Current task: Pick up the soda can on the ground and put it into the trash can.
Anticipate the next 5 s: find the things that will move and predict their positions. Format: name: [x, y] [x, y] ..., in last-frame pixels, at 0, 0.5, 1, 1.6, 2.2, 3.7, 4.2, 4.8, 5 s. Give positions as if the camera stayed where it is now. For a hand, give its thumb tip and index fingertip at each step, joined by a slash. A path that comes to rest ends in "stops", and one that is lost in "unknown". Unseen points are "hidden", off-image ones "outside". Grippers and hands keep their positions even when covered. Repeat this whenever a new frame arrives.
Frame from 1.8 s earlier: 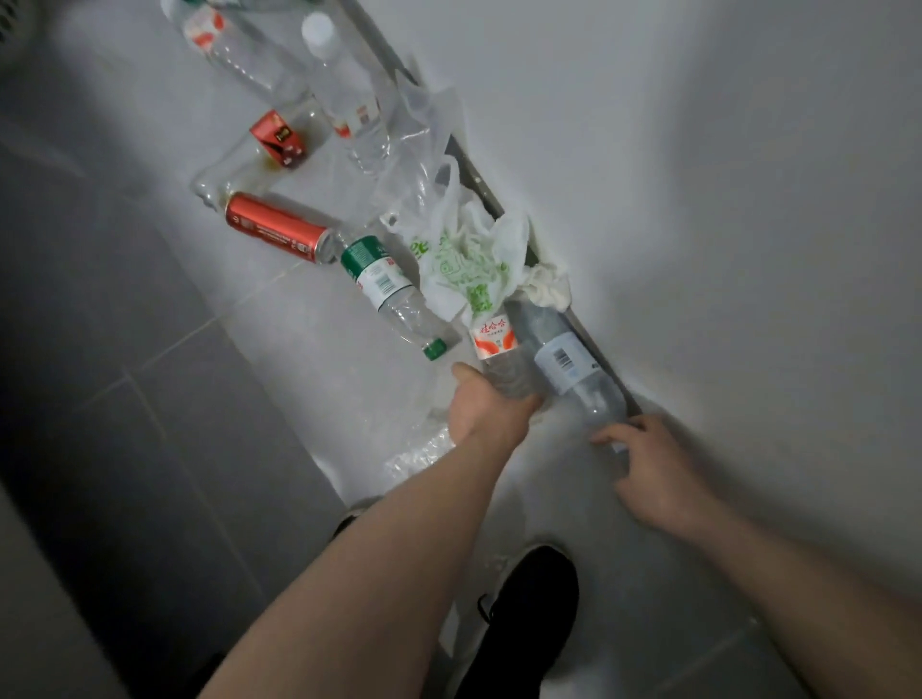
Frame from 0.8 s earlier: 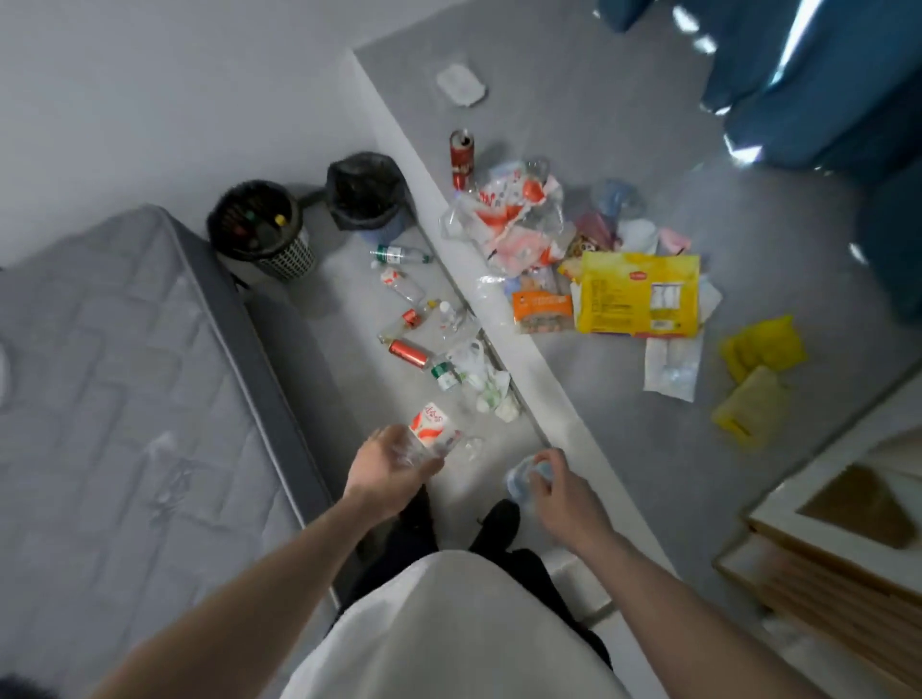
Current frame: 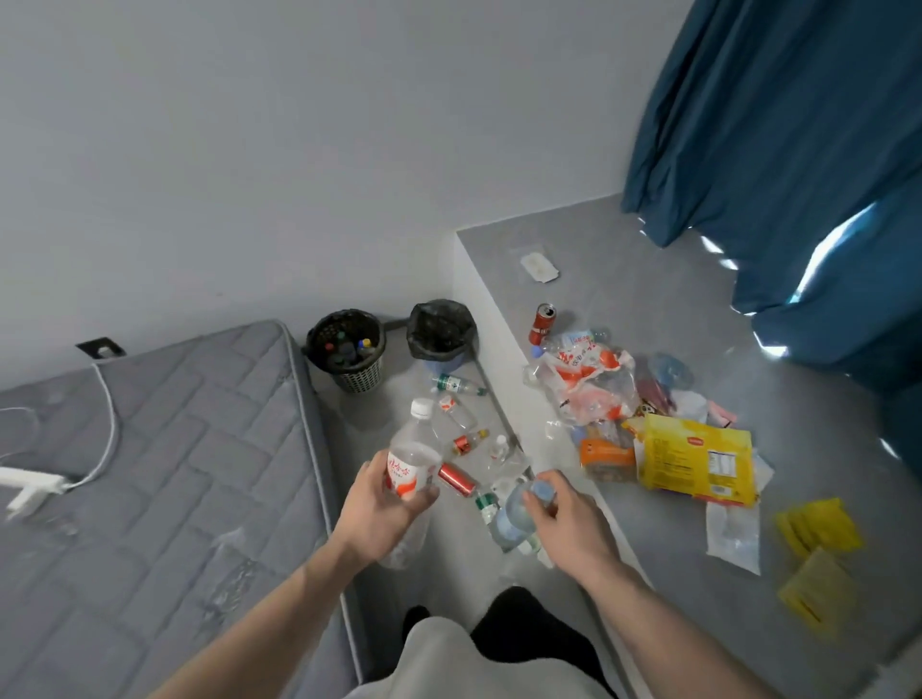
clear bottle with white cap and red-white label: [412, 458] [363, 408] [327, 349] [305, 303] [301, 296] [349, 350] stops
pale blue bottle with light blue cap: [520, 513] [472, 420] [444, 349] [417, 302] [392, 282] [382, 330] [362, 329] [356, 328] [341, 334]
left hand: [436, 491]/[416, 481] [382, 391]/[350, 373] [339, 316]/[317, 301] [294, 246]/[279, 250] [286, 255]/[285, 254] [328, 330]/[330, 328] [309, 329]/[312, 327] stops
right hand: [527, 492]/[534, 487] [470, 387]/[475, 383] [435, 307]/[438, 304] [400, 254]/[407, 255] [374, 234]/[383, 235] [371, 300]/[375, 299] [353, 301]/[359, 300] stops

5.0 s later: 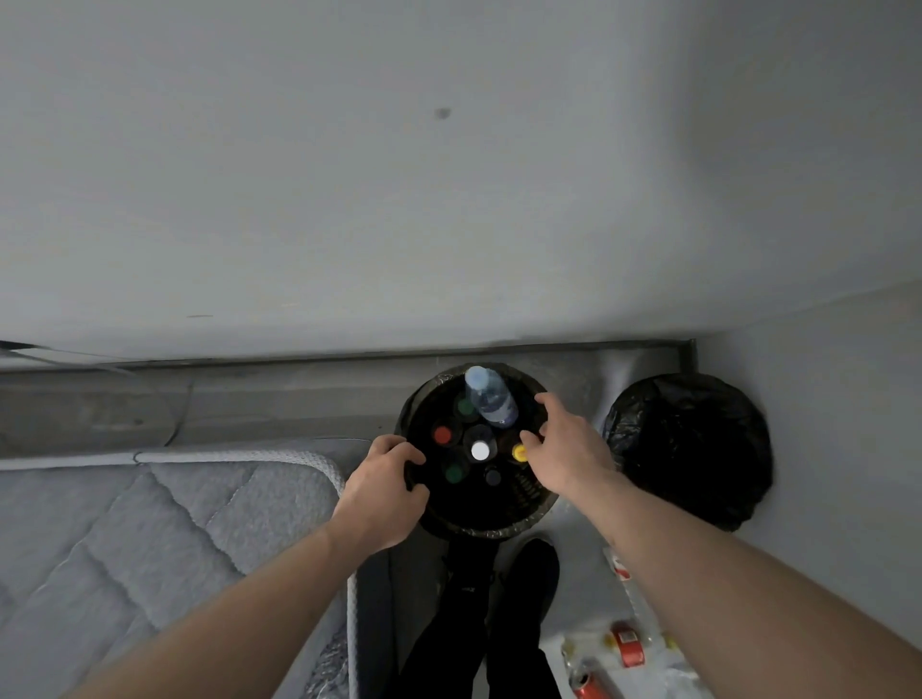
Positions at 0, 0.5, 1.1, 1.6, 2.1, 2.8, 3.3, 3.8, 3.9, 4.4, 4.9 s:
left hand: [417, 484]/[422, 458] [413, 495]/[418, 465] [425, 635]/[438, 542] outside unknown
right hand: [525, 428]/[540, 391] [528, 479]/[543, 438] [650, 662]/[669, 576] outside unknown

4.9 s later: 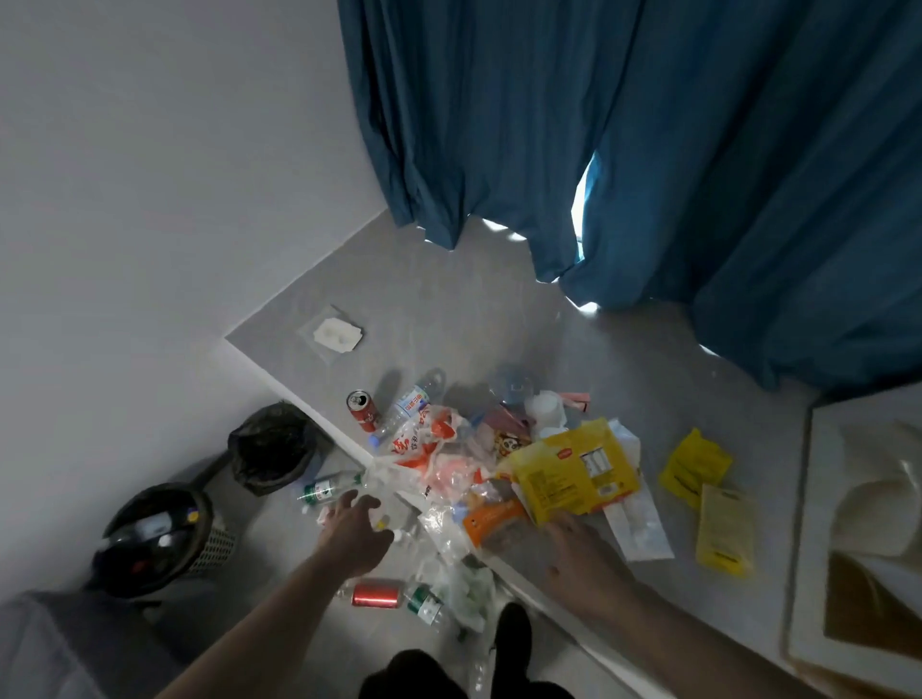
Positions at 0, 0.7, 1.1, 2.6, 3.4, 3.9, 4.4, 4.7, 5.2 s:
white plastic bag with orange-red print: [436, 453] [470, 459] [481, 440] [492, 458] stops
clear bottle with blue cap: [409, 405] [409, 405] [409, 405] [357, 503] outside outside outside outside outside
clear bottle with red cap: hidden [417, 416] [417, 416] [452, 485] outside outside outside outside [87, 616]
left hand: [392, 535]/[380, 505] [429, 471]/[418, 438] [421, 444]/[417, 429] [336, 568]/[359, 516] outside outside outside outside outside
right hand: [548, 563]/[541, 525] [496, 448]/[496, 423] [463, 452]/[461, 430] [448, 522]/[452, 492] outside outside outside outside [127, 628]/[96, 610]

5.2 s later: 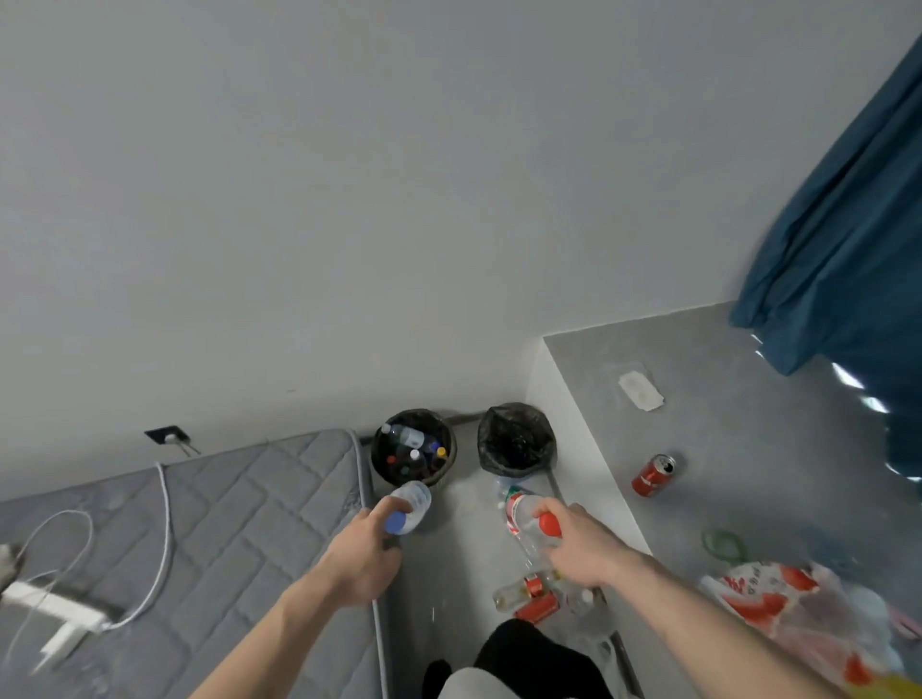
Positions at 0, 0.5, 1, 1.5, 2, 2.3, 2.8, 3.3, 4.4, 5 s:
clear bottle with blue cap: [406, 509] [388, 460] [385, 429] [383, 437] [387, 456] [390, 456] [389, 454] [389, 457] [380, 443] [380, 443]
clear bottle with red cap: [530, 516] [490, 446] [480, 416] [459, 420] [443, 437] [441, 439] [438, 436] [418, 430] stops
left hand: [387, 549]/[410, 511] [372, 464]/[390, 438] [371, 410]/[387, 395] [372, 407]/[380, 402] [383, 434]/[386, 421] [385, 423]/[383, 417] [382, 416]/[375, 418] [380, 420]/[374, 423] [409, 381]/[420, 370] [483, 394]/[499, 379]
right hand: [551, 546]/[531, 515] [500, 447]/[486, 429] [482, 399]/[472, 387] [448, 401]/[442, 392] [437, 421]/[429, 413] [435, 423]/[426, 414] [430, 419]/[425, 410] [431, 423]/[431, 412] [495, 426]/[506, 409] [559, 509]/[584, 497]

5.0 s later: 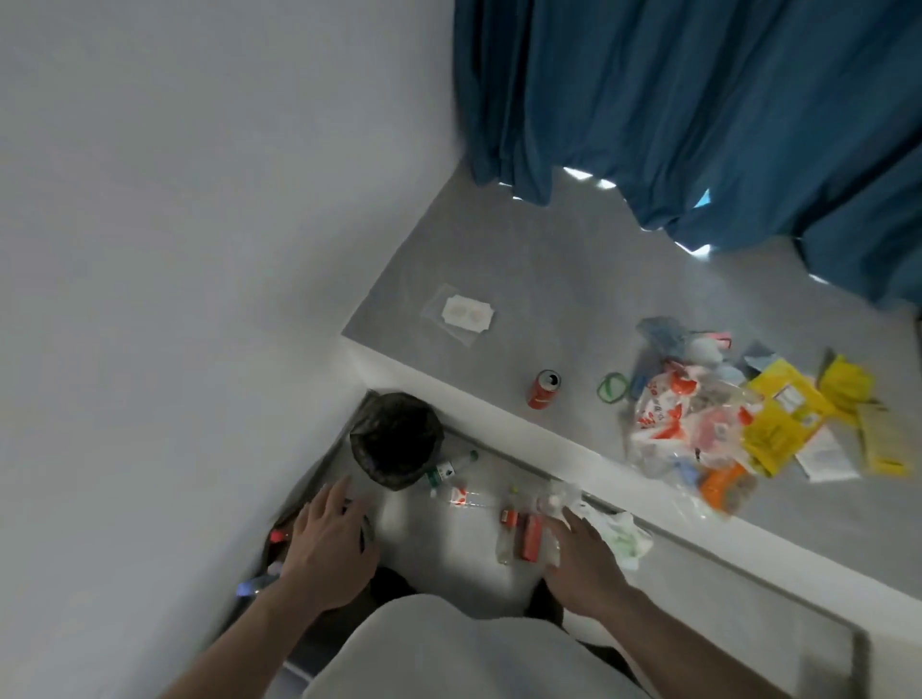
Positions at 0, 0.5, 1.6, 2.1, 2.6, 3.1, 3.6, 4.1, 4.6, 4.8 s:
clear water bottle with white cap and red label: hidden [550, 505] [550, 505] [550, 505] [550, 505] [550, 505] [550, 505] [560, 514] [568, 520] [553, 523]
clear bottle with green cap and green label: hidden [584, 559] [584, 559] [584, 559] [584, 559] [584, 559] [584, 559] [577, 559] [595, 541] [578, 532]
left hand: [374, 538]/[369, 490] [602, 530]/[585, 476] [685, 586]/[664, 530] [833, 651]/[791, 587] [715, 612]/[689, 556] [610, 545]/[606, 516] [561, 530]/[570, 515] [559, 522]/[566, 526] [567, 527]/[577, 524] [556, 531]/[564, 525]
right hand: [547, 563]/[546, 513] [737, 591]/[735, 533] outside/[918, 667] outside [868, 663]/[837, 605] [660, 595]/[652, 566] [604, 582]/[610, 556] [586, 577]/[596, 567] [591, 561]/[607, 557] [579, 549]/[595, 537]

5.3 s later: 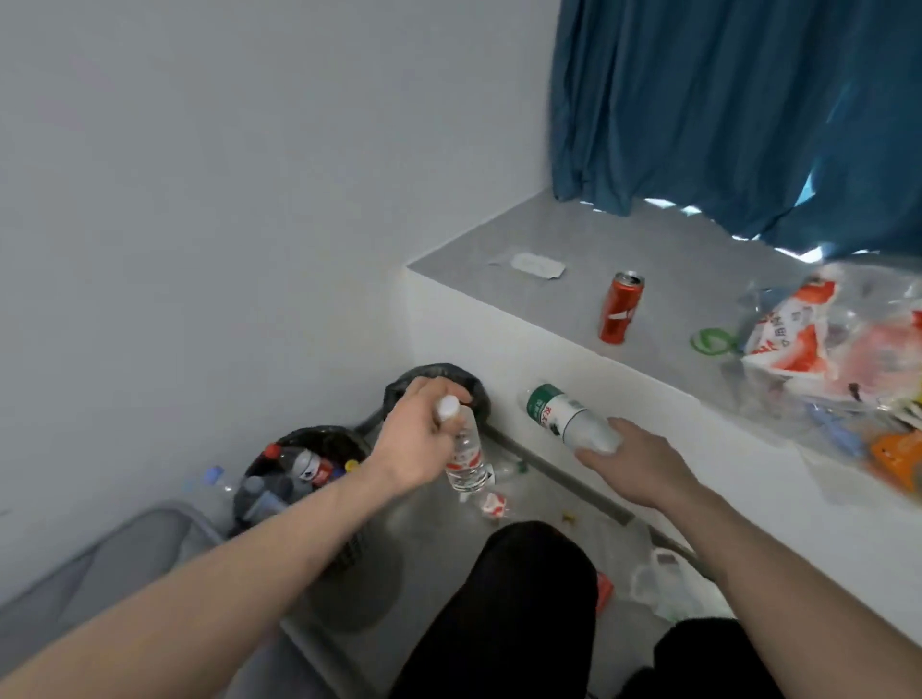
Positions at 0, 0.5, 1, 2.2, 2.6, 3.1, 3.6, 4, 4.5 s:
clear water bottle with white cap and red label: [462, 450] [279, 441] [290, 451] [308, 470] stops
clear bottle with green cap and green label: [569, 419] [400, 411] [357, 450] [341, 453] [354, 454] stops
left hand: [459, 417]/[469, 402] [266, 399]/[266, 391] [269, 415]/[270, 413] [285, 461]/[289, 454] [288, 454]/[295, 441] [391, 439]/[405, 428] [518, 493]/[521, 486] [511, 473]/[506, 469] [492, 476]/[485, 465]
right hand: [576, 448]/[597, 433] [401, 419]/[427, 411] [350, 421]/[363, 424] [335, 442]/[354, 426] [353, 444]/[367, 407] [530, 461]/[532, 429] [625, 522]/[632, 498] [582, 501]/[585, 483] [529, 514]/[530, 491]

